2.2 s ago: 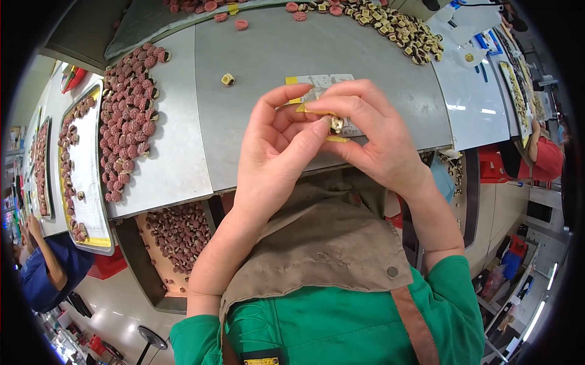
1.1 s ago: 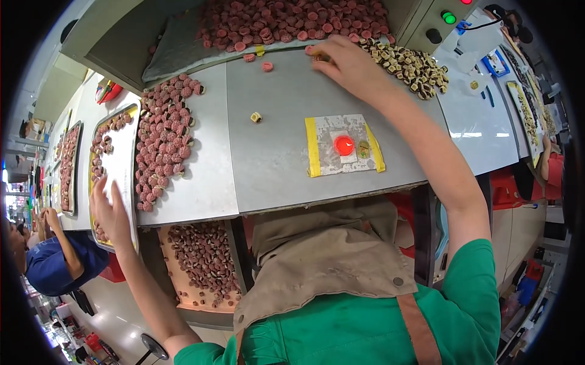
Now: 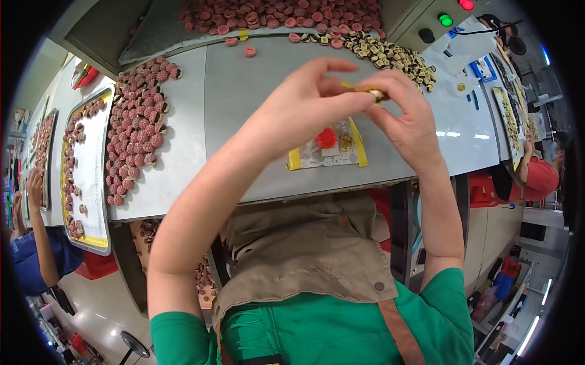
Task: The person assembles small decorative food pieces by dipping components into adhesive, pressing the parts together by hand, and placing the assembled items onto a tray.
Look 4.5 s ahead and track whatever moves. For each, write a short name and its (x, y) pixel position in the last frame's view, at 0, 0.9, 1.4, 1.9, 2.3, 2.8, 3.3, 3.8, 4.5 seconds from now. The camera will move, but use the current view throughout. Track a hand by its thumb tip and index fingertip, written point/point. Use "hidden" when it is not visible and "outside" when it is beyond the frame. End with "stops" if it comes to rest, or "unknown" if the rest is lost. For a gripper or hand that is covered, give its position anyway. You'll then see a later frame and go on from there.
yellow tweezers: (362, 89) (370, 101) (369, 99) (369, 107) (334, 139) (337, 139) (334, 143) (337, 150) (320, 160)
cream and brown cube: (376, 95) (369, 103) (364, 101) (361, 111) (326, 138) (327, 138) (322, 140) (322, 148) (327, 159)
pink berry cap: hidden (303, 127) (294, 124) (292, 124) (289, 125) (294, 130) (315, 137) (315, 143) (320, 157)
left hand: (360, 89)/(347, 71) (286, 125)/(301, 109) (272, 125)/(290, 107) (269, 130)/(285, 106) (275, 134)/(285, 108) (276, 133)/(292, 118) (304, 143)/(313, 128) (307, 146)/(313, 133) (319, 153)/(309, 124)
right hand: (366, 106)/(363, 89) (375, 107)/(367, 95) (369, 108)/(362, 94) (370, 116)/(365, 106) (335, 143)/(329, 131) (336, 143)/(329, 131) (324, 150)/(326, 131) (324, 158)/(328, 138) (312, 173)/(320, 142)

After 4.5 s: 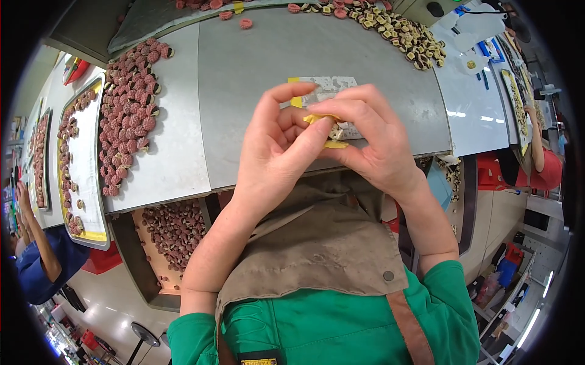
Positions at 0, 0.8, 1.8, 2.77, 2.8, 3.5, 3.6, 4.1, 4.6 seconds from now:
yellow tweezers: (327, 131) (339, 112) (304, 6) (372, 68) (371, 68) (347, 107) (345, 107) (351, 100) (348, 105)
cream and brown cube: (335, 130) (230, 118) hidden hidden hidden hidden hidden hidden hidden
pink berry cap: (246, 24) (246, 24) hidden (287, 87) (286, 86) (293, 87) (295, 87) (315, 97) (322, 99)
cream and brown cube: hidden hidden hidden (362, 69) (361, 69) (335, 104) (334, 104) (338, 104) (332, 103)
left hand: (327, 124)/(313, 92) (217, 123)/(206, 100) (271, 24)/(268, 13) (277, 83)/(294, 70) (273, 81)/(290, 67) (276, 90)/(291, 70) (277, 89)/(291, 68) (303, 98)/(310, 84) (316, 108)/(316, 92)
right hand: (319, 147)/(326, 111) (346, 107)/(352, 76) (307, 11)/(304, 2) (370, 77)/(362, 61) (371, 77)/(363, 62) (349, 112)/(341, 98) (349, 113)/(339, 97) (348, 113)/(341, 101) (335, 114)/(336, 93)

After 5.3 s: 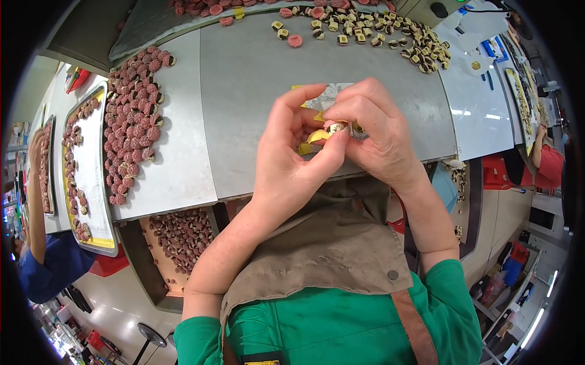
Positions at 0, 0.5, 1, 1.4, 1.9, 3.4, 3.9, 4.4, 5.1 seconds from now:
yellow tweezers: (324, 131) (381, 55) (355, 51) (375, 78) (376, 82) (341, 119) (324, 130) (315, 137) (315, 135)
pink berry cap: (294, 41) (294, 41) (294, 41) (277, 75) (290, 108) (319, 116) (323, 133) (321, 132) (298, 125)
cream and brown cube: hidden hidden (350, 50) (374, 77) (368, 83) (325, 118) (333, 134) (330, 137) (304, 128)
left hand: (337, 136)/(316, 88) (85, 174)/(84, 171) (275, 56)/(272, 39) (283, 85)/(285, 76) (278, 109)/(288, 89) (309, 125)/(315, 107) (326, 140)/(302, 92) (329, 140)/(311, 99) (282, 119)/(299, 102)
right hand: (327, 136)/(333, 119) (376, 69)/(374, 51) (353, 57)/(355, 47) (369, 88)/(373, 73) (377, 90)/(374, 79) (328, 128)/(328, 110) (321, 148)/(320, 121) (325, 140)/(324, 119) (316, 141)/(313, 117)

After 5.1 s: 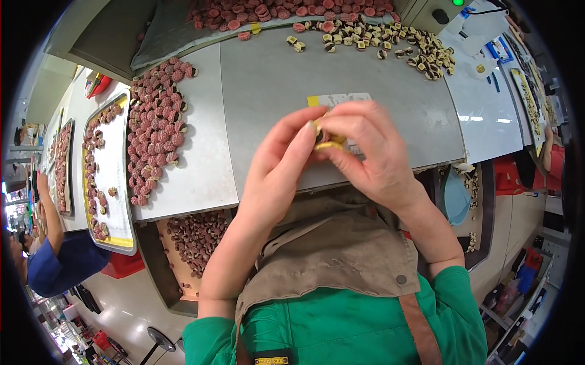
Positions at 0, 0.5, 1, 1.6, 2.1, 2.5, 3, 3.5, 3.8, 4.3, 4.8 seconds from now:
yellow tweezers: (331, 142) (353, 42) (369, 72) (391, 101) (391, 105) (390, 105) (359, 128) (355, 127) (355, 127) (355, 121) (343, 146)
pink berry cap: (299, 27) (299, 27) (301, 53) (303, 100) (324, 117) (318, 120) (320, 124) (321, 124) (324, 121) (335, 123) (342, 139)
cream and brown cube: hidden hidden (364, 69) (384, 98) (384, 104) (383, 107) (348, 126) (344, 126) (344, 127) (342, 124) (350, 141)
left hand: (302, 128)/(316, 113) (108, 169)/(103, 162) (310, 33)/(306, 24) (313, 101)/(309, 86) (306, 112)/(324, 101) (298, 118)/(316, 103) (303, 124)/(316, 105) (304, 124)/(318, 106) (312, 125)/(320, 105) (326, 129)/(329, 115) (336, 140)/(329, 115)
right hand: (332, 148)/(328, 127) (358, 56)/(353, 40) (369, 80)/(369, 69) (391, 105)/(380, 91) (389, 111)/(384, 97) (392, 112)/(385, 99) (357, 134)/(352, 119) (356, 132)/(349, 120) (358, 132)/(348, 119) (350, 131)/(348, 113) (337, 155)/(345, 122)

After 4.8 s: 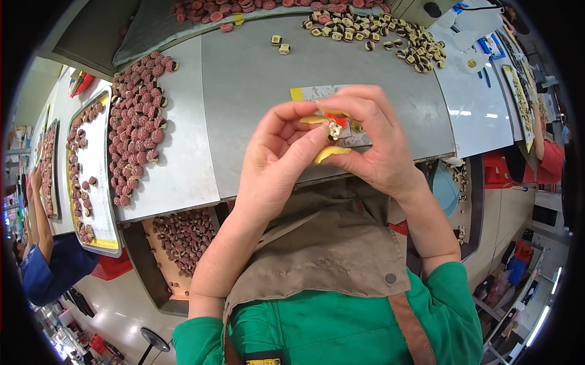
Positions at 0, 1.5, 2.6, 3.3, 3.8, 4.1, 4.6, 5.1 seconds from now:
yellow tweezers: (327, 137) (343, 30) (362, 73) (407, 76) (450, 64) (452, 40) (397, 68) (379, 90)
pink berry cap: (326, 130) (83, 186) hidden hidden hidden hidden hidden hidden
pink berry cap: (227, 27) (227, 27) (285, 96) hidden hidden hidden hidden (290, 98)
cream and brown cube: hidden hidden (355, 72) (403, 74) (450, 58) (451, 31) (388, 70) (371, 90)
left hand: (319, 131)/(312, 105) (84, 189)/(82, 189) (280, 88)/(286, 75) (301, 130)/(311, 108) (316, 151)/(321, 121) (316, 160)/(323, 131) (288, 129)/(292, 105) (269, 102)/(284, 82)
right hand: (321, 147)/(329, 111) (342, 40)/(338, 29) (367, 83)/(359, 70) (409, 84)/(401, 74) (459, 70)/(449, 61) (464, 44)/(446, 28) (408, 81)/(397, 66) (380, 96)/(377, 85)

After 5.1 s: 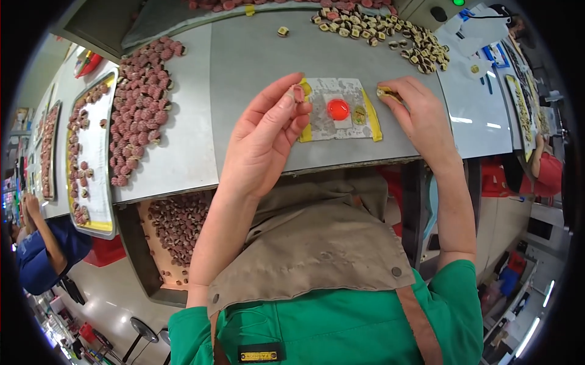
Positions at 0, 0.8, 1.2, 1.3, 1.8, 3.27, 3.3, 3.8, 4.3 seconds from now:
yellow tweezers: (388, 92) (340, 114) (350, 106) (359, 106) (345, 118) hidden hidden (370, 138) (434, 105)
pink berry cap: (298, 94) (294, 112) (307, 115) (314, 115) (321, 115) hidden hidden (73, 176) hidden
cream and brown cube: (380, 92) (332, 114) (339, 110) (346, 108) (330, 117) hidden hidden hidden hidden
left hand: (282, 96)/(296, 77) (282, 114)/(295, 92) (297, 112)/(309, 100) (302, 112)/(314, 100) (314, 121)/(317, 104) (202, 125)/(213, 110) (171, 135)/(181, 120) (72, 173)/(71, 174) (138, 65)/(136, 56)
right hand: (389, 99)/(387, 88) (346, 120)/(335, 108) (352, 119)/(344, 108) (352, 119)/(345, 105) (335, 128)/(334, 110) (335, 118)/(331, 104) (339, 115)/(334, 104) (363, 136)/(360, 133) (433, 105)/(430, 101)

